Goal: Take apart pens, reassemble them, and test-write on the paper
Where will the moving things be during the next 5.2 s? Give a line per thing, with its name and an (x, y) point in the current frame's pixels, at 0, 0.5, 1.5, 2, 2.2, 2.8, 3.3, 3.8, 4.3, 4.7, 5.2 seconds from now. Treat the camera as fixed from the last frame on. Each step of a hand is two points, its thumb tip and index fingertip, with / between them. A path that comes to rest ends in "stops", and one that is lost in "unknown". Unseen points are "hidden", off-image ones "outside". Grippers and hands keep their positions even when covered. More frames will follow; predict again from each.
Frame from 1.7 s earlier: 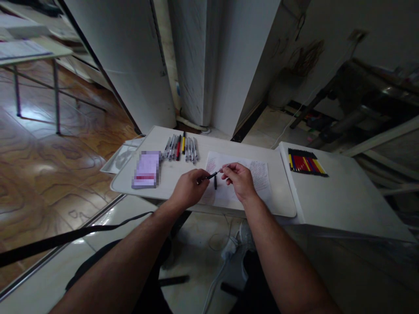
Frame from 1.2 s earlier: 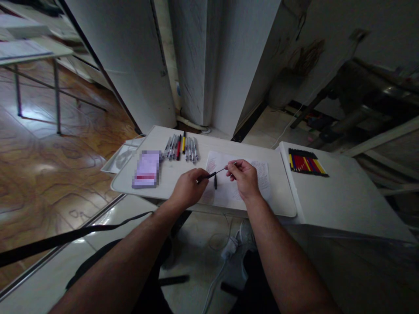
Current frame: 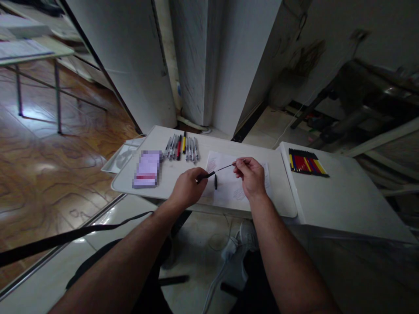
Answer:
thin ink refill: (225, 167) (219, 171) (217, 173) (218, 172) (219, 171) (216, 174) (217, 174) (217, 173) (218, 173) (216, 165) (214, 163)
right hand: (237, 161)/(238, 162) (229, 165)/(230, 166) (220, 171)/(221, 171) (223, 168)/(224, 169) (229, 165)/(229, 166) (220, 170)/(221, 171) (218, 171)/(220, 172) (220, 169)/(220, 170) (220, 169)/(221, 169) (223, 170)/(222, 168) (212, 184)/(217, 178)

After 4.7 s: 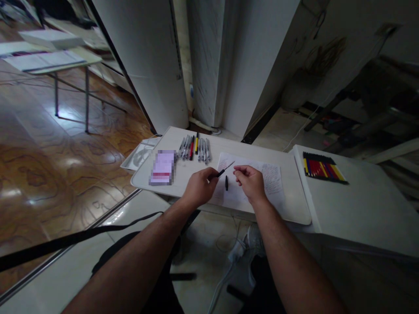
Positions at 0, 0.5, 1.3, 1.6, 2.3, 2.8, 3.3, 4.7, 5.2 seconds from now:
black pen grip section: (227, 183) (227, 180) (232, 170) (233, 169) (232, 169) (232, 169) (249, 163) (235, 168) (234, 169)
right hand: (235, 171)/(234, 169) (223, 184)/(228, 179) (231, 171)/(232, 169) (232, 170)/(233, 169) (231, 171)/(232, 170) (231, 170)/(233, 170) (249, 164)/(251, 160) (235, 170)/(236, 167) (233, 171)/(234, 168)

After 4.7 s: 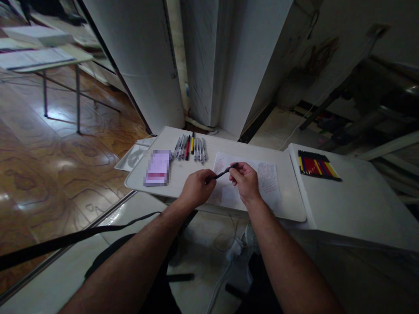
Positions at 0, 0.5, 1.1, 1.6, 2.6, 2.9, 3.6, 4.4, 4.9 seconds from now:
thin ink refill: hidden hidden hidden (226, 171) (228, 170) (245, 163) (238, 166) stops
black pen grip section: (231, 167) (230, 168) (230, 169) (236, 165) (243, 167) (259, 161) (253, 163) stops
right hand: (231, 169)/(232, 167) (229, 170)/(230, 167) (229, 170)/(230, 168) (237, 164)/(240, 164) (237, 162)/(237, 165) (258, 157)/(258, 160) (251, 159)/(252, 162) stops

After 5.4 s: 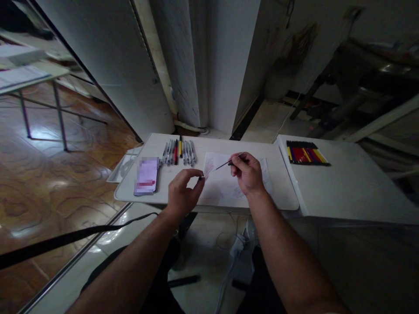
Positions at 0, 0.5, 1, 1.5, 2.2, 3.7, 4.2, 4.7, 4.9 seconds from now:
thin ink refill: (222, 166) (221, 167) (216, 170) (218, 169) hidden (213, 173) hidden hidden hidden
black pen grip section: (236, 160) (234, 162) (229, 164) (232, 163) (220, 173) stops
right hand: (233, 157)/(235, 159) (231, 159)/(234, 160) (227, 162)/(229, 163) (228, 160)/(229, 162) (212, 171)/(214, 172) (216, 167)/(220, 169) stops

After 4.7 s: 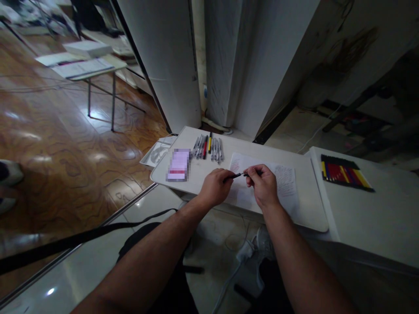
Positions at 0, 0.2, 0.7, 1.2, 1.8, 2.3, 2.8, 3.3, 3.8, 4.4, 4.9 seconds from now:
black pen grip section: (252, 174) (251, 173) (256, 172) (265, 169) (252, 174) (253, 173) (252, 169) (263, 164) (263, 165) (263, 165) (255, 169)
right hand: (249, 167)/(251, 171) (247, 169)/(249, 171) (251, 167)/(253, 169) (262, 163)/(264, 166) (248, 168)/(250, 172) (246, 169)/(247, 172) (247, 171)/(250, 163) (264, 163)/(265, 162) (261, 164)/(262, 163) (261, 164)/(261, 164) (252, 167)/(253, 167)

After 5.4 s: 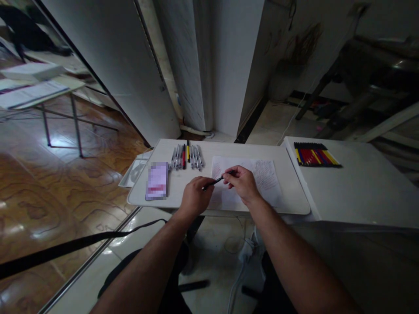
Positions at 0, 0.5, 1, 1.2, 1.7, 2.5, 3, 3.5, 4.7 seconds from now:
black pen barrel: (211, 183) (213, 183) (215, 184) (216, 185) (218, 185) (218, 186) (217, 183) (219, 184) (222, 182)
left hand: (211, 186)/(216, 182) (211, 186)/(216, 183) (211, 189)/(217, 182) (213, 190)/(221, 179) stops

